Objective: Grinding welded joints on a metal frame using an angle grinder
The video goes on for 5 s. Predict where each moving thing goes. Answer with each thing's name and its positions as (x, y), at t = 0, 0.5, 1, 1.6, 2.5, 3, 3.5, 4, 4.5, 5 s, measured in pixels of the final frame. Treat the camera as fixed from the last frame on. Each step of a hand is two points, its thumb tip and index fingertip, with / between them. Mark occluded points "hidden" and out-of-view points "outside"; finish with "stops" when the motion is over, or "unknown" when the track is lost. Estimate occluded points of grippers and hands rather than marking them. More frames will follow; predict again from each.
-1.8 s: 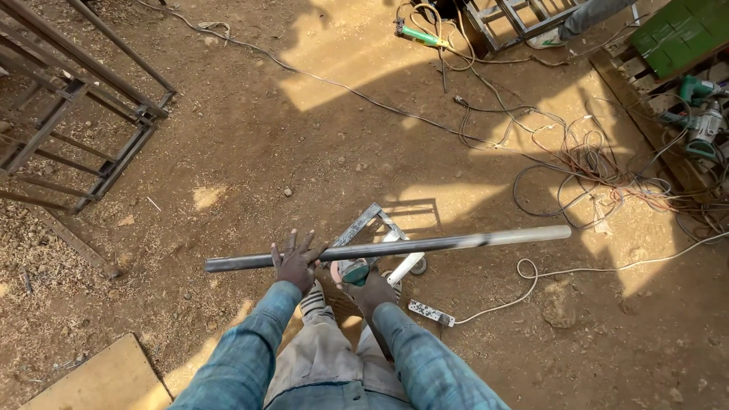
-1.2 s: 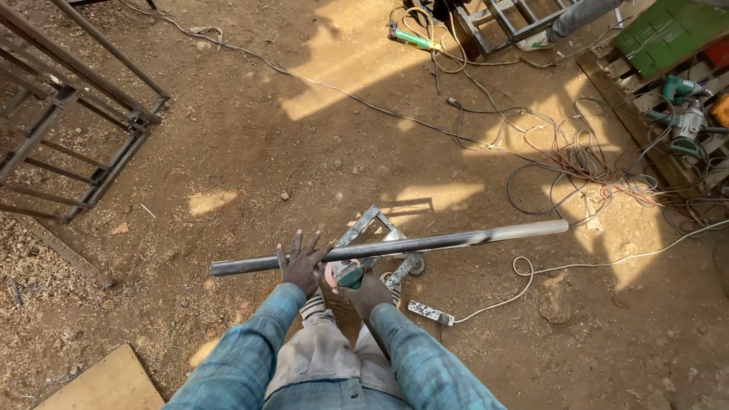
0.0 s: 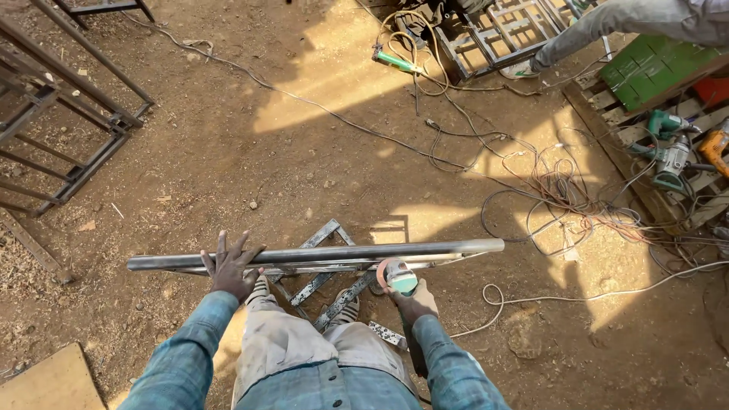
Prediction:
green angle grinder: (403, 287) (406, 283) (403, 288) (404, 287) (427, 287) (465, 287) (426, 290) (454, 290) (422, 289) (471, 295)
left hand: (262, 269)/(263, 245) (312, 285)/(313, 249) (312, 291)/(316, 248) stops
right hand: (384, 288)/(412, 285) (388, 286)/(414, 283) (386, 292)/(410, 286) (387, 293)/(415, 283) (407, 283)/(437, 279) (444, 273)/(477, 278) (406, 285)/(425, 285) (435, 280)/(464, 281) (403, 290)/(428, 285) (450, 279)/(483, 285)

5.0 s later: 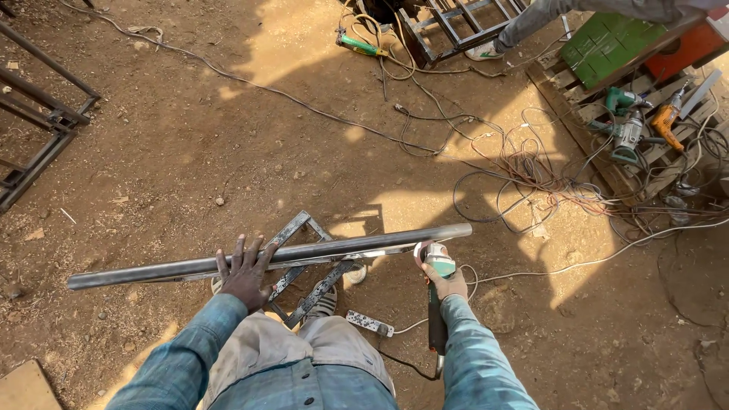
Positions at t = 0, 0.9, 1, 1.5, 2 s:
welded metal frame with round tube: (277, 260) (279, 258) (281, 259) (282, 278) (278, 286)
green angle grinder: (440, 277) (413, 312) (413, 312) (412, 325) (416, 330)
left hand: (275, 287)/(275, 244) (281, 277)/(277, 243) (282, 274)/(280, 244) (303, 283)/(305, 268) (297, 300)/(290, 289)
right hand: (418, 263)/(452, 266) (398, 299)/(406, 299) (398, 300)/(408, 300) (399, 316)/(408, 314) (406, 320)/(414, 320)

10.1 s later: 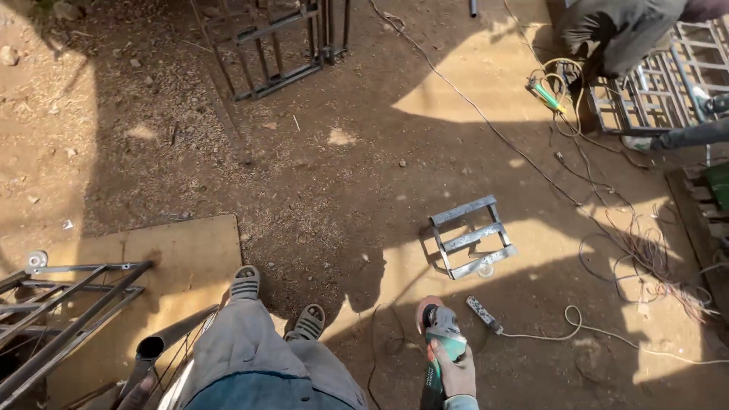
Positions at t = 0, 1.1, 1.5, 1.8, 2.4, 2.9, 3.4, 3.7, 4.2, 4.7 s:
welded metal frame with round tube: (171, 364) (612, 248) (584, 279) (592, 297) (628, 273) (596, 237) (601, 228) (594, 216) (586, 190) (585, 183)
green angle grinder: (442, 351) outside outside outside outside (501, 342) (510, 321) (511, 302) (471, 228) (499, 263)
left hand: (175, 363)/(169, 384) (613, 257)/(592, 245) (673, 317)/(668, 308) (690, 344)/(675, 323) (639, 277)/(634, 246) (559, 181)/(540, 173) (563, 164)/(546, 155) (549, 159)/(551, 153) (551, 145)/(551, 145) (550, 145)/(552, 144)
right hand: (437, 342)/(451, 344) outside outside outside outside (493, 323)/(510, 336) (506, 297)/(521, 315) (507, 277)/(526, 298) (460, 220)/(487, 234) (483, 246)/(513, 269)

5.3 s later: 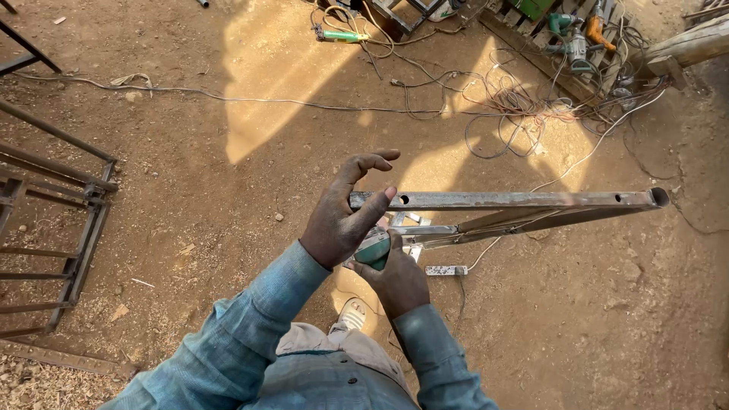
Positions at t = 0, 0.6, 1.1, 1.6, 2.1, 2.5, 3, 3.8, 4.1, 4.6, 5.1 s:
green angle grinder: (374, 251) (369, 240) (371, 248) (440, 270) (428, 282) (424, 289) (451, 284) (460, 248) (488, 247) (500, 245) (493, 246)
left hand: (394, 186)/(392, 166) (392, 182)/(393, 163) (389, 184)/(390, 166) (390, 194)/(391, 176) (392, 189)/(390, 172) (392, 193)/(390, 177) (393, 195)/(390, 177) (401, 197)/(400, 191) (407, 209)/(409, 201) (418, 215)/(419, 208) (428, 221)/(428, 212)
right hand: (351, 259)/(388, 229) (347, 252)/(384, 218) (349, 259)/(392, 229) (423, 251)/(447, 251) (421, 251)/(438, 262) (415, 255)/(432, 264) (435, 249)/(448, 261) (435, 255)/(484, 247) (453, 247)/(516, 241) (461, 249)/(527, 241) (458, 253)/(522, 241)

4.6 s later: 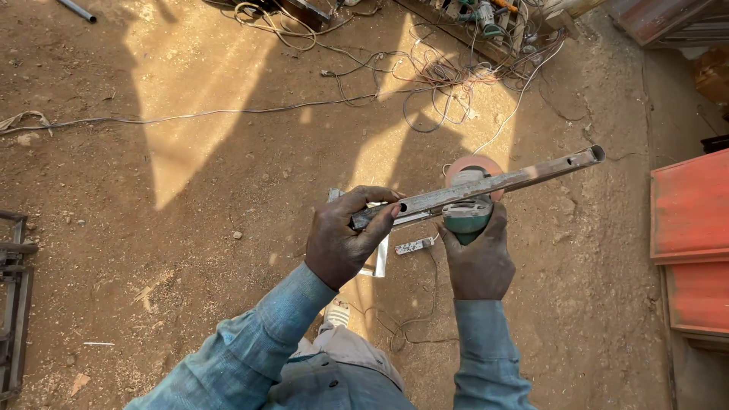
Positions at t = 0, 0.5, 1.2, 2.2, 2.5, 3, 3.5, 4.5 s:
welded metal frame with round tube: (450, 199) (454, 200) (457, 207) (430, 197) (435, 191) (436, 186) (431, 184) (440, 190)
green angle grinder: (468, 216) (462, 219) (450, 229) (430, 272) (423, 264) (409, 259) (445, 231) (405, 257)
left hand: (395, 209)/(394, 202) (406, 212)/(403, 204) (405, 220)/(402, 209) (356, 176)/(357, 176) (349, 166)/(350, 169) (340, 163)/(341, 182) (333, 154)/(336, 174) (340, 167)/(349, 177)
right hand: (435, 228)/(491, 207) (432, 233)/(487, 208) (425, 241)/(475, 217) (425, 257)/(443, 250) (431, 247)/(444, 239) (435, 239)/(428, 236) (476, 212)/(466, 206) (434, 233)/(419, 234)

